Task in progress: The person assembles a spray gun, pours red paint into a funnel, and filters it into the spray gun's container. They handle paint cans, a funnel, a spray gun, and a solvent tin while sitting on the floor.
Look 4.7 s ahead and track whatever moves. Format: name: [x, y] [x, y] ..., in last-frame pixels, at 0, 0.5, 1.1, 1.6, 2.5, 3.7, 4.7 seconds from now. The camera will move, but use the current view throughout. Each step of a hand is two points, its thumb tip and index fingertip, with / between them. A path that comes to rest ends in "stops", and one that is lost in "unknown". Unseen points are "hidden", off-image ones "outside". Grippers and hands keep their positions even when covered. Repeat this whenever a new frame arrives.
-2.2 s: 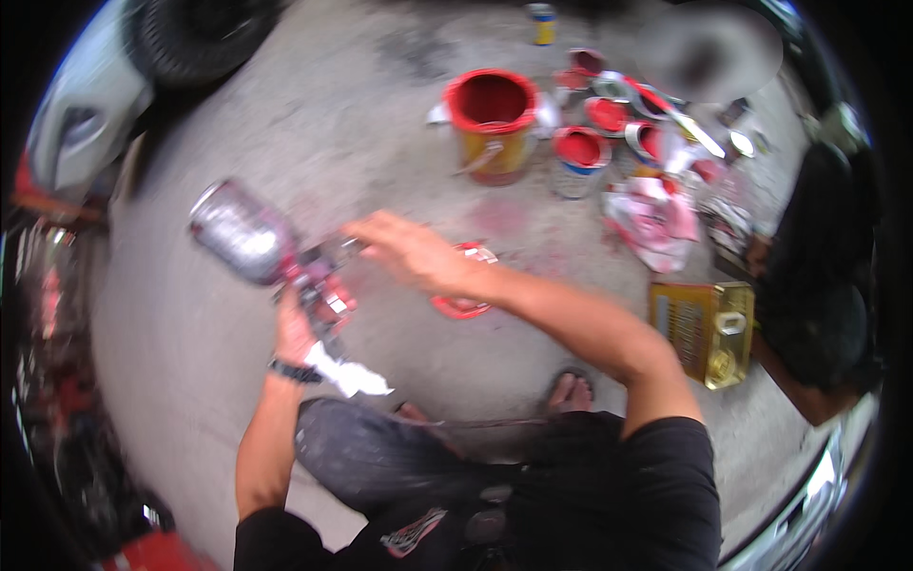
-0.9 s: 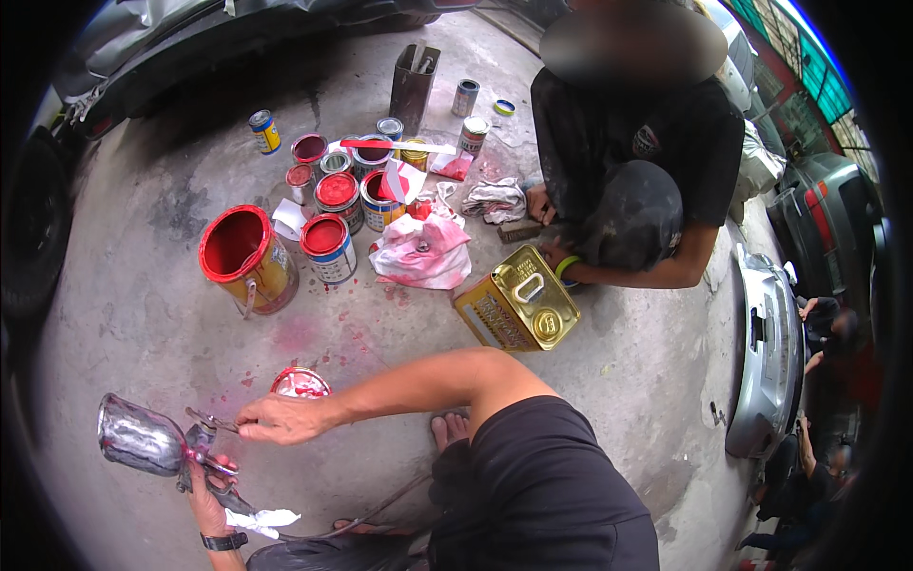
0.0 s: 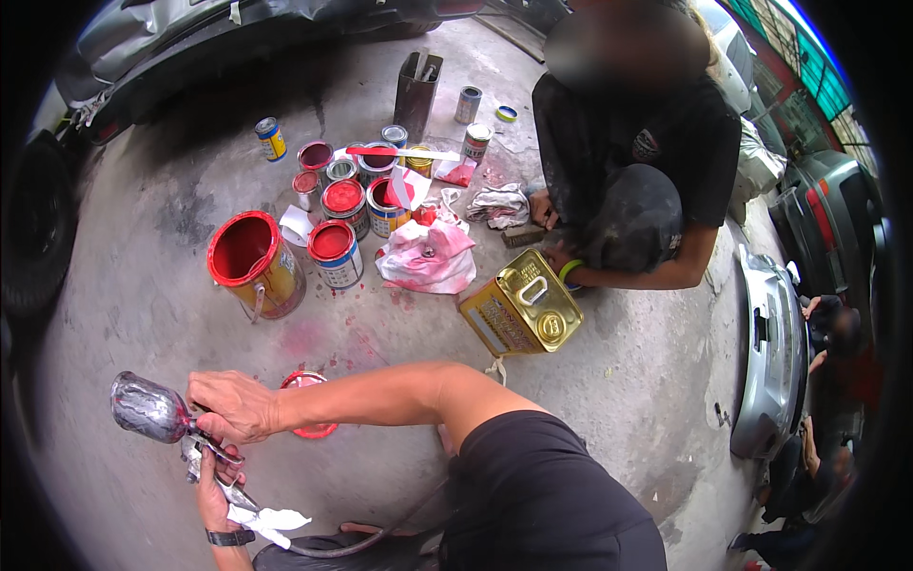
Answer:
metal spray gun with cup and hose: [174, 423] [167, 429] [177, 420] [171, 423] [195, 412] [192, 408] [184, 403]
flat metal wrench: [197, 407] [184, 431] [190, 436] [204, 423] [228, 400] [219, 412] hidden
left hand: [202, 447]/[214, 440] [195, 446]/[208, 451] [204, 437]/[213, 447] [191, 445]/[201, 456] [212, 431]/[225, 449] [213, 431]/[222, 443] [200, 433]/[214, 440]
right hand: [201, 432]/[201, 407] [194, 438]/[196, 425] [189, 417]/[205, 421] [193, 401]/[200, 410] [259, 351]/[240, 383] [232, 375]/[234, 404] [298, 311]/[305, 331]

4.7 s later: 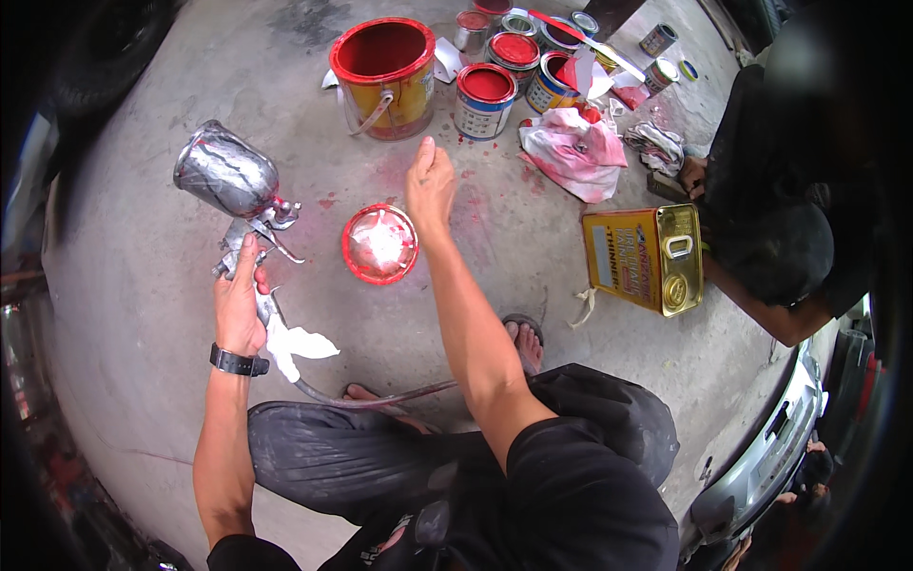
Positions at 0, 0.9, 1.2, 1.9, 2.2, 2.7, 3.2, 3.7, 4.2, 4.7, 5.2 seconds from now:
metal spray gun with cup and hose: [242, 200] [227, 207] [203, 220] [207, 231] [211, 234] [217, 232] [217, 226] [227, 214] [238, 197] [251, 177] [326, 166]
small metal air cap: [578, 147] [585, 143] [501, 101] [265, 211] [270, 222] [278, 224] [277, 212] [293, 205] [301, 202] [285, 198] [266, 195]
left hand: [248, 239]/[262, 252] [226, 232]/[250, 248] [214, 238]/[240, 251] [214, 252]/[242, 265] [218, 254]/[244, 270] [224, 252]/[247, 267] [222, 249]/[247, 262] [223, 241]/[250, 249] [227, 229]/[258, 240] [234, 226]/[265, 237] [309, 231]/[296, 224]
right hand: [428, 140]/[420, 166] [580, 141]/[598, 147] [502, 108]/[509, 92] [272, 221]/[267, 209] [261, 206]/[284, 224] [276, 221]/[287, 214] [278, 213]/[276, 189] [278, 191]/[283, 174] [289, 179]/[285, 175] [304, 185]/[308, 163] [289, 242]/[293, 225]

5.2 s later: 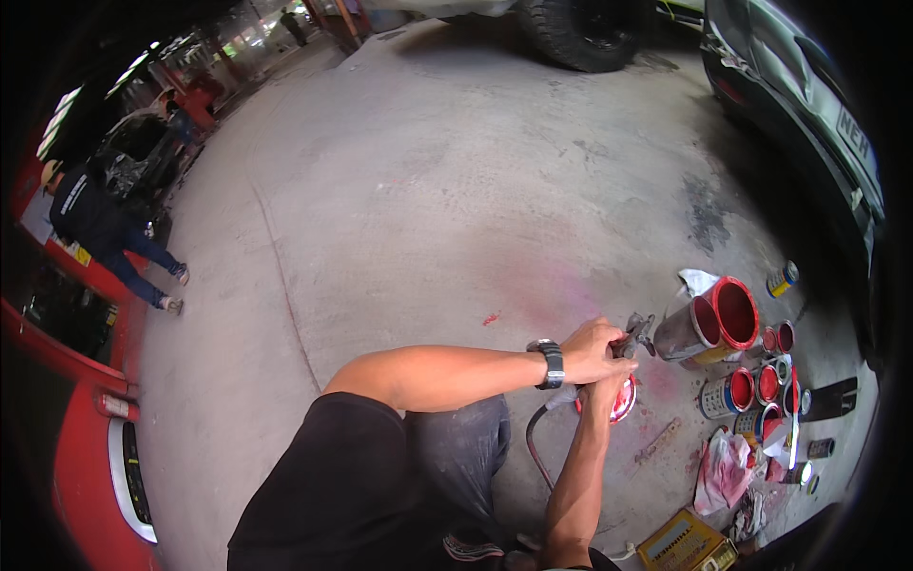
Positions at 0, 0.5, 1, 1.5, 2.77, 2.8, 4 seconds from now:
metal spray gun with cup and hose: [662, 335] [698, 330] [671, 335] [670, 336] [668, 346] [668, 346] [653, 340]
small metal air cap: [649, 318] [655, 307] [634, 308] [635, 310] [636, 317] [636, 317] [613, 324]
left hand: [625, 353]/[613, 335] [626, 282]/[639, 305] [629, 285]/[640, 311] [633, 296]/[636, 306] [626, 299]/[631, 315] stops
right hand: [594, 334]/[600, 327] [649, 363]/[644, 353] [608, 370]/[627, 353] [607, 371]/[624, 353] [601, 377]/[621, 358] [601, 377]/[620, 358] [590, 377]/[605, 359]

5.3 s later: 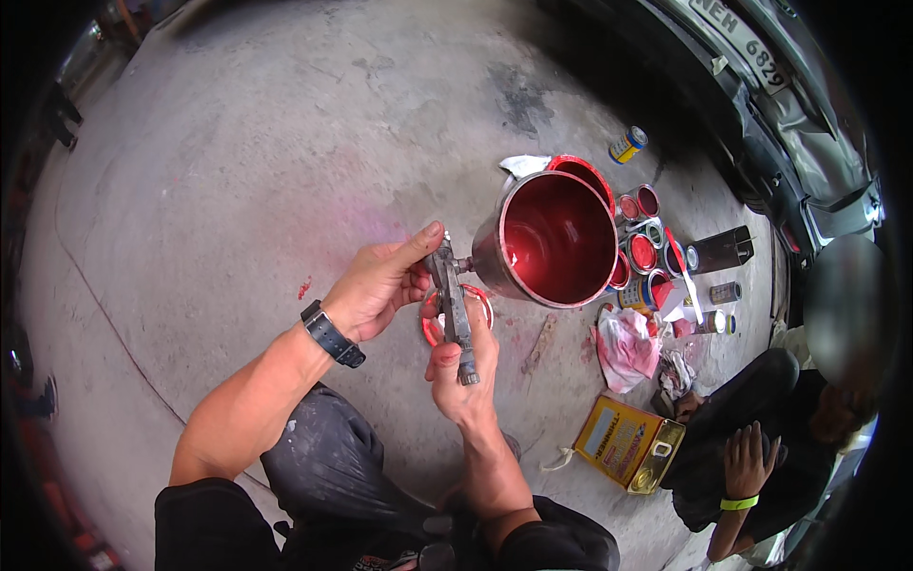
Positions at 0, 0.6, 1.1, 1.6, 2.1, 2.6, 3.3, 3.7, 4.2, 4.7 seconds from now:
metal spray gun with cup and hose: [492, 268] [472, 241] [459, 226] [413, 238] [474, 299] [503, 326] [501, 314] [487, 300] [413, 247] [429, 247]
small metal air cap: [438, 243] [419, 237] hidden hidden hidden hidden hidden hidden hidden hidden
gold rectangular thinner tin: [628, 444] [628, 444] [628, 444] [628, 444] [649, 421] [681, 383] [693, 381] [658, 353] [511, 208] [470, 190]
left hand: [435, 226]/[438, 260] [396, 209]/[419, 249] [449, 233]/[469, 254] [407, 241]/[408, 263] [466, 307]/[459, 312] [495, 334]/[484, 332] [492, 329]/[484, 333] [474, 311]/[473, 317] [414, 264]/[411, 274] [428, 258]/[432, 265]
right hand: [439, 345]/[442, 294] [433, 292]/[423, 286] [429, 308]/[464, 261] [560, 469]/[573, 475] [622, 438]/[663, 445] [647, 429]/[730, 405] [645, 415]/[723, 359] [613, 387]/[687, 349] [493, 220]/[551, 196] [474, 270]/[520, 245]

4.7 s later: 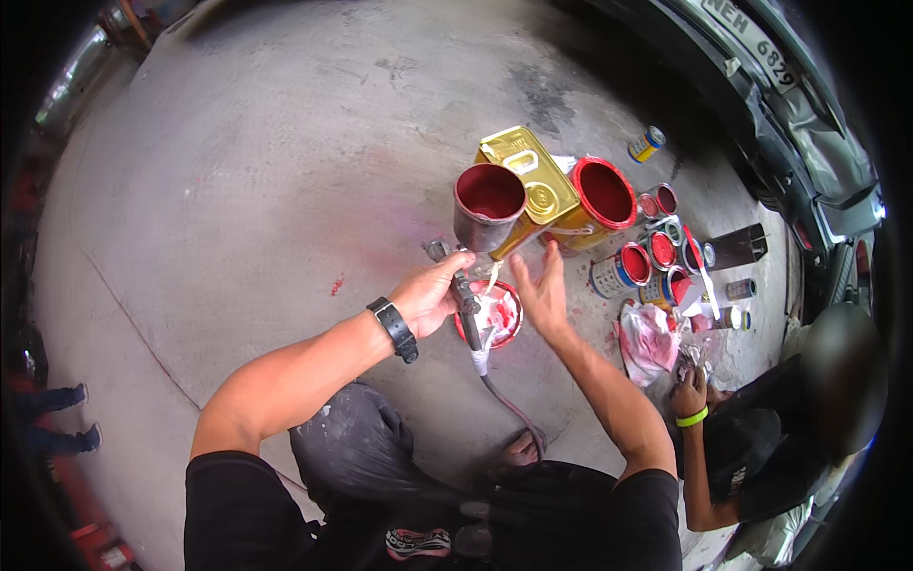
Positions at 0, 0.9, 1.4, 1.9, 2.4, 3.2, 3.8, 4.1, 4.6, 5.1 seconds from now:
metal spray gun with cup and hose: [475, 243] [622, 163] [612, 143] [597, 111] [600, 93] [569, 75] [549, 72] [600, 74] [654, 83] [644, 91]
small metal air cap: hidden [557, 161] [548, 150] [534, 111] [539, 86] [503, 81] [488, 84] [531, 77] [570, 91] [570, 106]
left hand: [475, 252]/[477, 260] [585, 307]/[590, 308] [602, 301]/[612, 304] [596, 272]/[612, 271] [602, 256]/[618, 254] [590, 245]/[598, 241] [579, 238]/[589, 228] [619, 274]/[622, 252] [661, 289]/[662, 277] [655, 271]/[652, 275]
right hand: [515, 265]/[557, 242] [613, 184]/[569, 211] [625, 160]/[574, 206] [608, 107]/[564, 164] [627, 81]/[575, 146] [579, 61]/[547, 141] [550, 58]/[532, 137] [628, 75]/[584, 133] [689, 108]/[623, 157] [677, 123]/[620, 162]

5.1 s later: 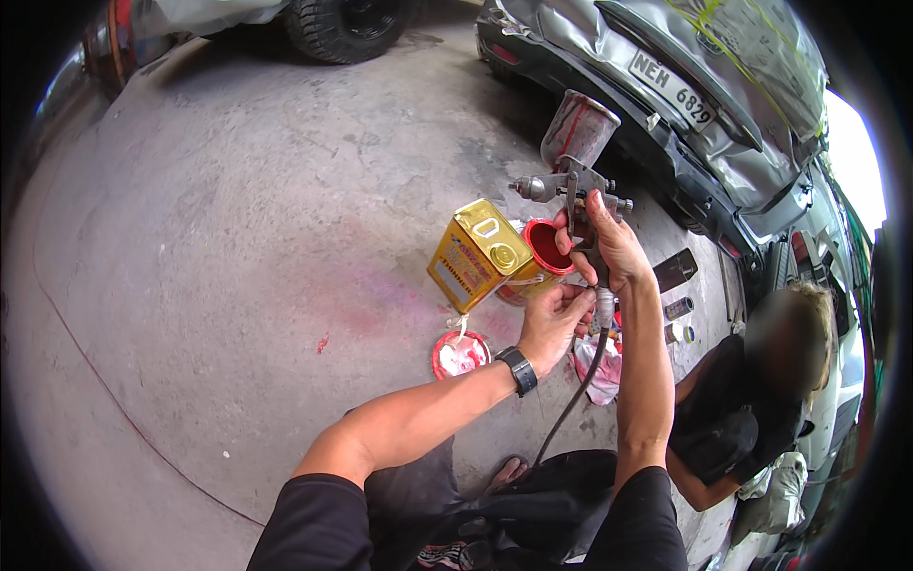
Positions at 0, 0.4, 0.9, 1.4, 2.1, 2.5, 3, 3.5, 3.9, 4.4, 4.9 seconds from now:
metal spray gun with cup and hose: [575, 171] [589, 182] [601, 205] [576, 207] [495, 264] [493, 344] [452, 319] [459, 316] [586, 274] [622, 272] [606, 265]
small metal air cap: [525, 187] [540, 196] [551, 223] [519, 225] hidden hidden hidden hidden hidden hidden hidden
left hand: [592, 294]/[591, 298] [601, 302]/[599, 307] [608, 320]/[606, 320] [594, 362]/[580, 350] [529, 294]/[468, 220] [516, 361]/[500, 281] [489, 329]/[468, 286] [487, 330]/[462, 281] [530, 346]/[502, 285] [535, 360]/[520, 316] [528, 352]/[514, 314]
right hand: [598, 190]/[559, 222] [608, 206]/[569, 231] [608, 241]/[584, 258] [582, 247]/[555, 251] [473, 329]/[475, 325] [467, 394]/[468, 365] [447, 382]/[451, 364] [459, 377]/[459, 335] [569, 319]/[580, 302] [608, 312]/[623, 299] [600, 303]/[614, 287]

